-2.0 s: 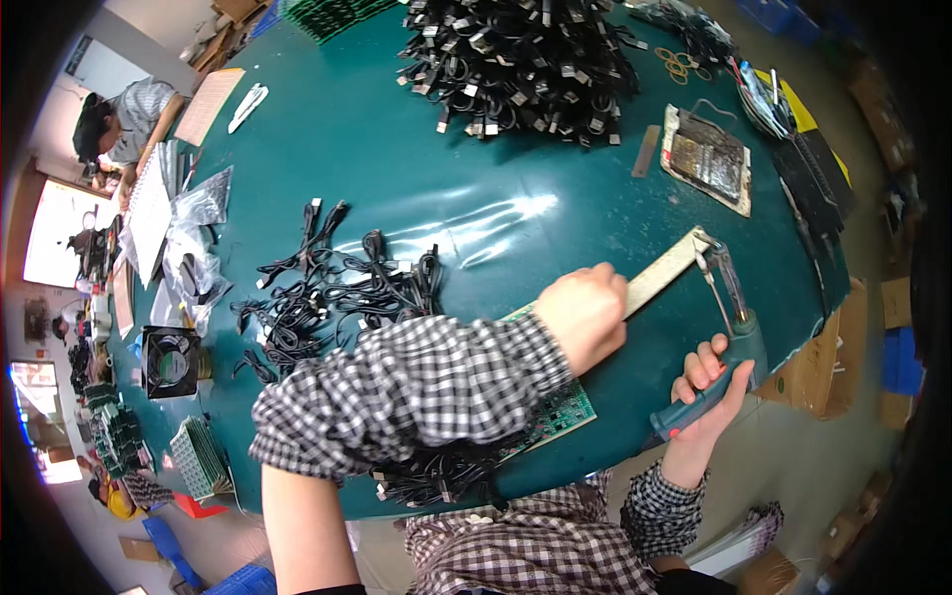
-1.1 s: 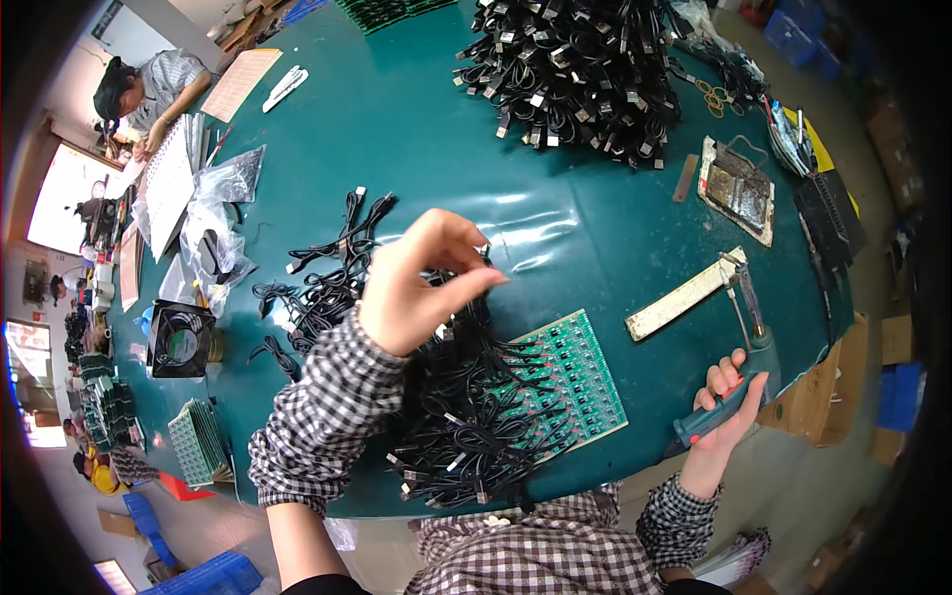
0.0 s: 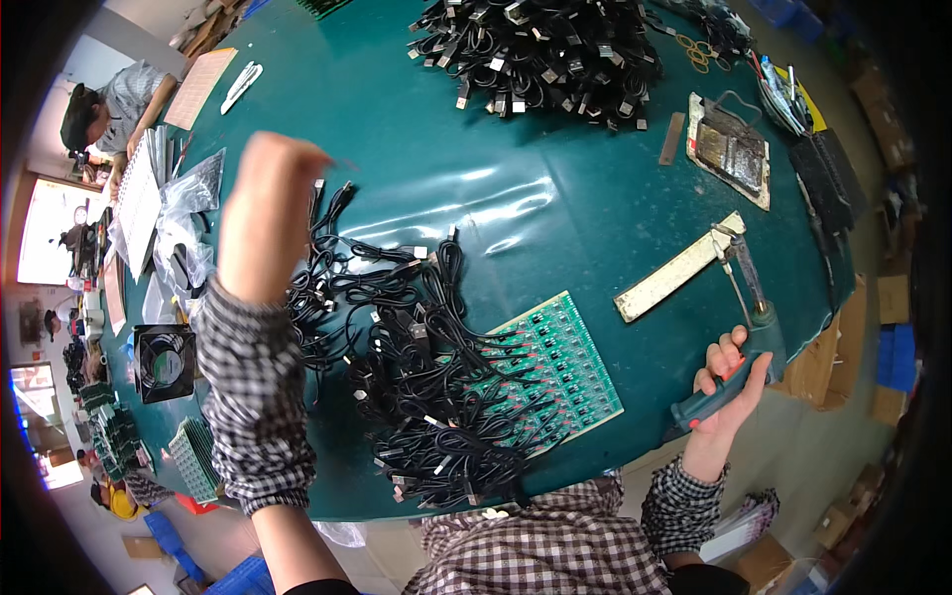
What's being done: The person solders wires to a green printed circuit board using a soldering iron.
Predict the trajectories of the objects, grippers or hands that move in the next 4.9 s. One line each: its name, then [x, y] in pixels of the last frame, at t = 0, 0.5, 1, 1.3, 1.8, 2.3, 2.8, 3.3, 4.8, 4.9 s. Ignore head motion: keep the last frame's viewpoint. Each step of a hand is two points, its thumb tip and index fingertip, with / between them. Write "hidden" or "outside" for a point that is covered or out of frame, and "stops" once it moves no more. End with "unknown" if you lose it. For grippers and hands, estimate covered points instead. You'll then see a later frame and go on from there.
teal soldering gun: [763, 330] [762, 333] [746, 344] [672, 351] [669, 334] [701, 333] [728, 348] [710, 381] [688, 398] [688, 399]
left hand: [311, 178]/[323, 163] [532, 325]/[535, 316] [558, 351]/[551, 342] [580, 395]/[576, 391] [585, 430]/[593, 423] [474, 425]/[502, 406] [524, 333]/[546, 314] [527, 344]/[547, 307] stops
right hand: [768, 354]/[738, 335] [766, 355]/[735, 335] [717, 378]/[700, 355] [596, 391]/[613, 363] [622, 408]/[633, 346] [646, 401]/[658, 342] [726, 387]/[695, 345] [691, 421]/[676, 379] [657, 437]/[655, 425] [666, 434]/[658, 424]

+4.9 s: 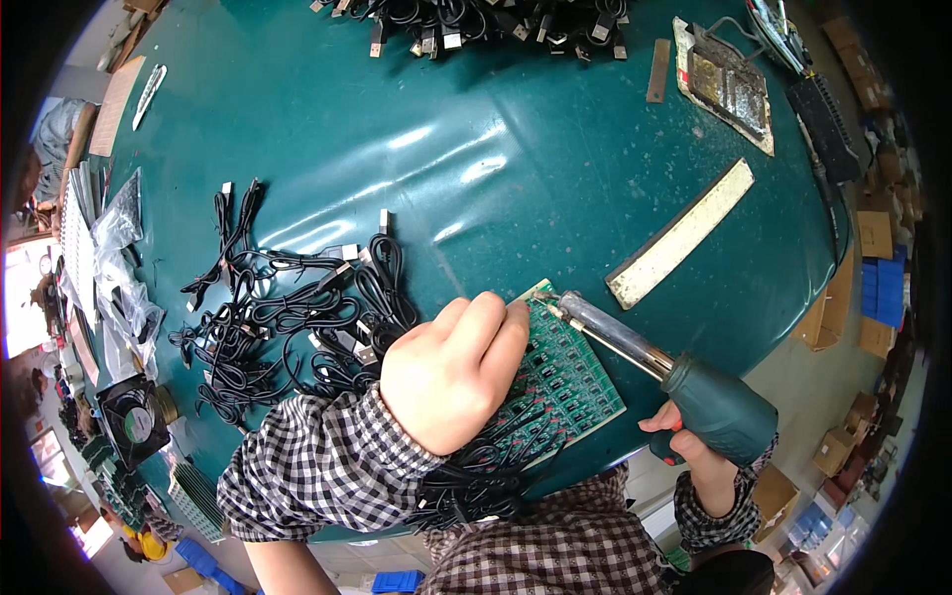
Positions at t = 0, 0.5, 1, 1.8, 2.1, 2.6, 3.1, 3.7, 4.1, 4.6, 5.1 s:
right hand: [674, 433]/[663, 414] [636, 448]/[668, 384] [652, 449]/[656, 420] [654, 448]/[665, 403] [676, 444]/[668, 402] [688, 438]/[673, 375] [687, 439]/[663, 396] [690, 439]/[672, 381] [684, 443]/[671, 381] [656, 448]/[657, 426] [633, 459]/[655, 409]

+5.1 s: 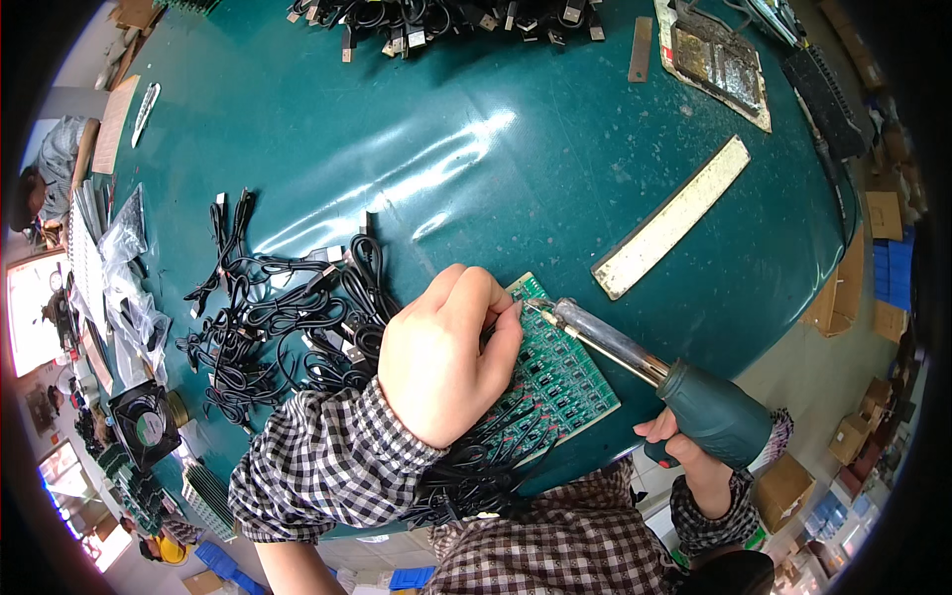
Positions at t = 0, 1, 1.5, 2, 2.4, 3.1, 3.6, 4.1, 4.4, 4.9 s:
teal soldering gun: [690, 393] [699, 391] [689, 394] [687, 395] [698, 391] [726, 371] [763, 354] [780, 344] [780, 323] [798, 324]
black bundled USB cable: [364, 268] [364, 268] [364, 268] [364, 268] [364, 267] [366, 269] [373, 259] [368, 288] hidden hidden
black bundled USB cable: [240, 222] [240, 222] [240, 222] [240, 222] [240, 222] [240, 222] [240, 222] [240, 222] [256, 214] [402, 154]
left hand: [507, 310]/[493, 311] [506, 309]/[495, 311] [506, 309]/[494, 312] [506, 314]/[495, 313] [506, 312]/[495, 313] [507, 308]/[491, 308] [388, 225]/[348, 219] [334, 245]/[319, 238] [270, 227]/[247, 217] [387, 254]/[407, 229]
right hand: [634, 454]/[656, 403] [647, 447]/[662, 421] [632, 449]/[644, 427] [637, 452]/[654, 411] [651, 443]/[660, 426] [710, 421]/[686, 363] [758, 391]/[726, 348] [777, 377]/[742, 340] [776, 357]/[739, 325] [795, 352]/[762, 323]

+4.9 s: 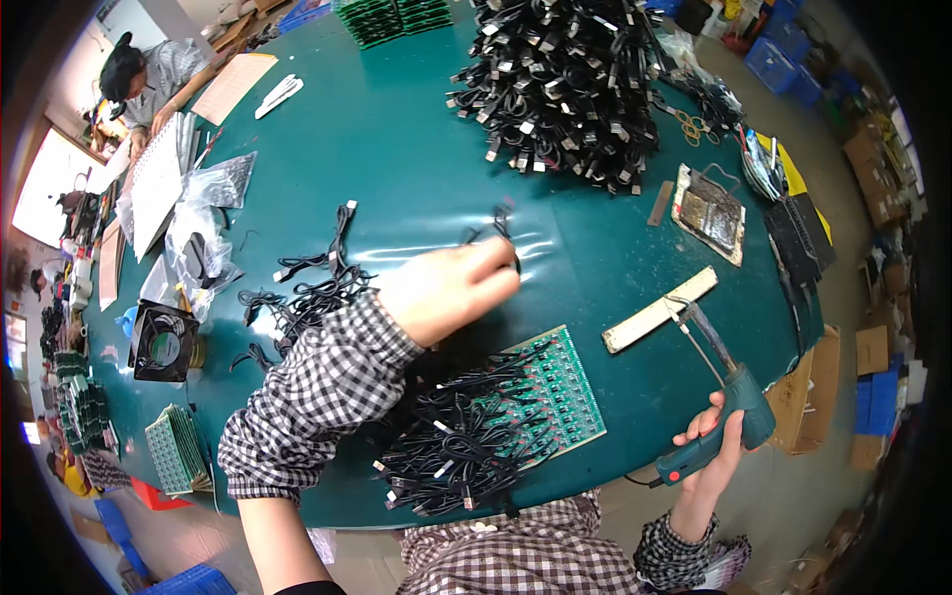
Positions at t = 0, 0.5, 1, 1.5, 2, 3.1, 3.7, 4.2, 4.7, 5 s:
teal soldering gun: [744, 393] [745, 398] [739, 400] [735, 403] [723, 415] [720, 407] [733, 401] [744, 396] [718, 420] [697, 428]
black bundled USB cable: [500, 234] [503, 255] [427, 191] [455, 171] stops
left hand: [478, 290]/[499, 277] [523, 219]/[527, 207] [464, 147]/[492, 129] [486, 287]/[502, 276] [526, 377]/[552, 355] [535, 372]/[540, 357] [560, 343]/[566, 323] [532, 362]/[540, 346] [522, 375]/[549, 351] [525, 374]/[548, 349]
right hand: [741, 411]/[716, 396] [739, 415]/[712, 398] [738, 418]/[709, 400] [733, 423]/[703, 404] [715, 440]/[690, 412] [714, 429]/[686, 405] [743, 355]/[714, 355] [737, 412]/[714, 393] [705, 449]/[684, 419] [684, 456]/[661, 431]

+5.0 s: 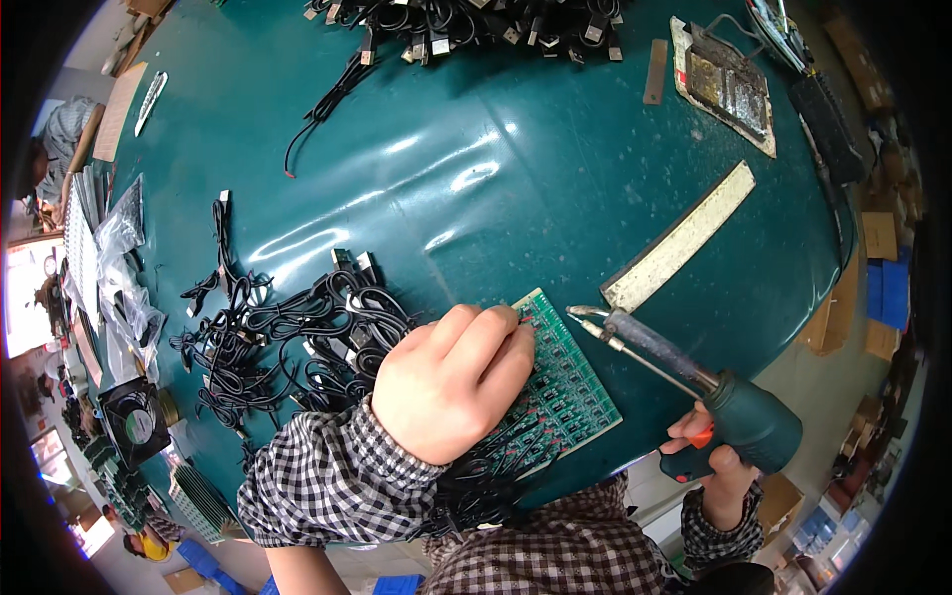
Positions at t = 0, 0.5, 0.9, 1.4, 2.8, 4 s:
teal soldering gun: [739, 405] [707, 425] [703, 431] [694, 429] [713, 421] [687, 437]
left hand: [497, 365]/[523, 327] [497, 368]/[525, 325] [498, 367]/[526, 323] [497, 369]/[521, 326] [496, 343]/[520, 325] [502, 372]/[533, 333]
right hand: [722, 454]/[693, 399] [653, 474]/[671, 424] [649, 477]/[665, 426] [642, 478]/[660, 425] [666, 475]/[680, 410] [636, 482]/[652, 433]

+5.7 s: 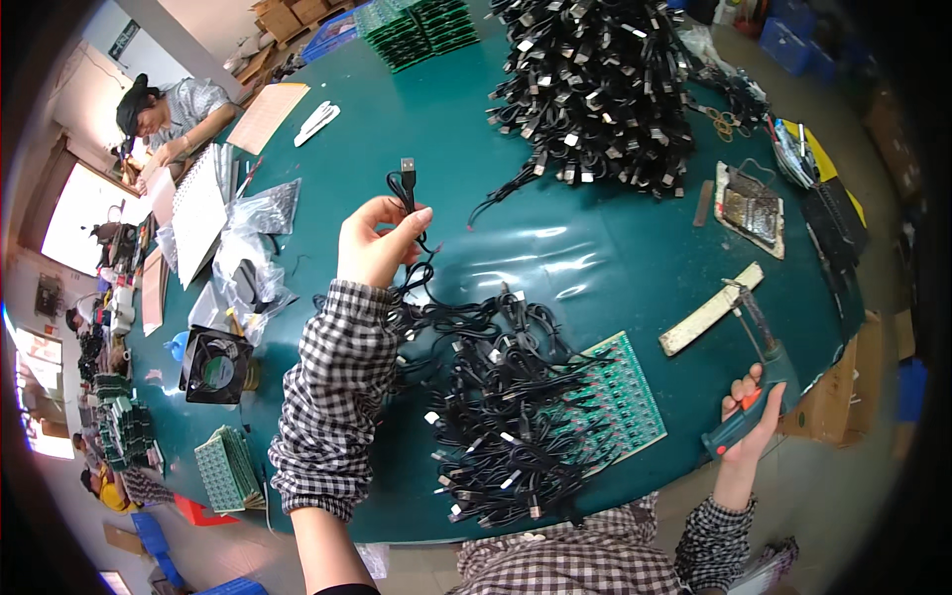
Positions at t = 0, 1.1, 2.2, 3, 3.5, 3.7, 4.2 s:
teal soldering gun: [776, 369] [775, 377] [777, 374] [776, 374] [778, 376] [777, 376] [745, 434]
black bundled USB cable: [408, 208] [525, 264] [538, 319] stops
left hand: [423, 214]/[408, 217] [566, 316]/[567, 304] [586, 400]/[602, 372] [579, 394]/[608, 367] [579, 392]/[609, 365] [578, 388]/[608, 366] [572, 387]/[607, 368]
right hand: [781, 381]/[754, 367] [782, 400]/[747, 380] [785, 397]/[748, 377] [784, 398]/[747, 378] [785, 399]/[747, 379] [784, 398]/[746, 379] [733, 467]/[709, 443]

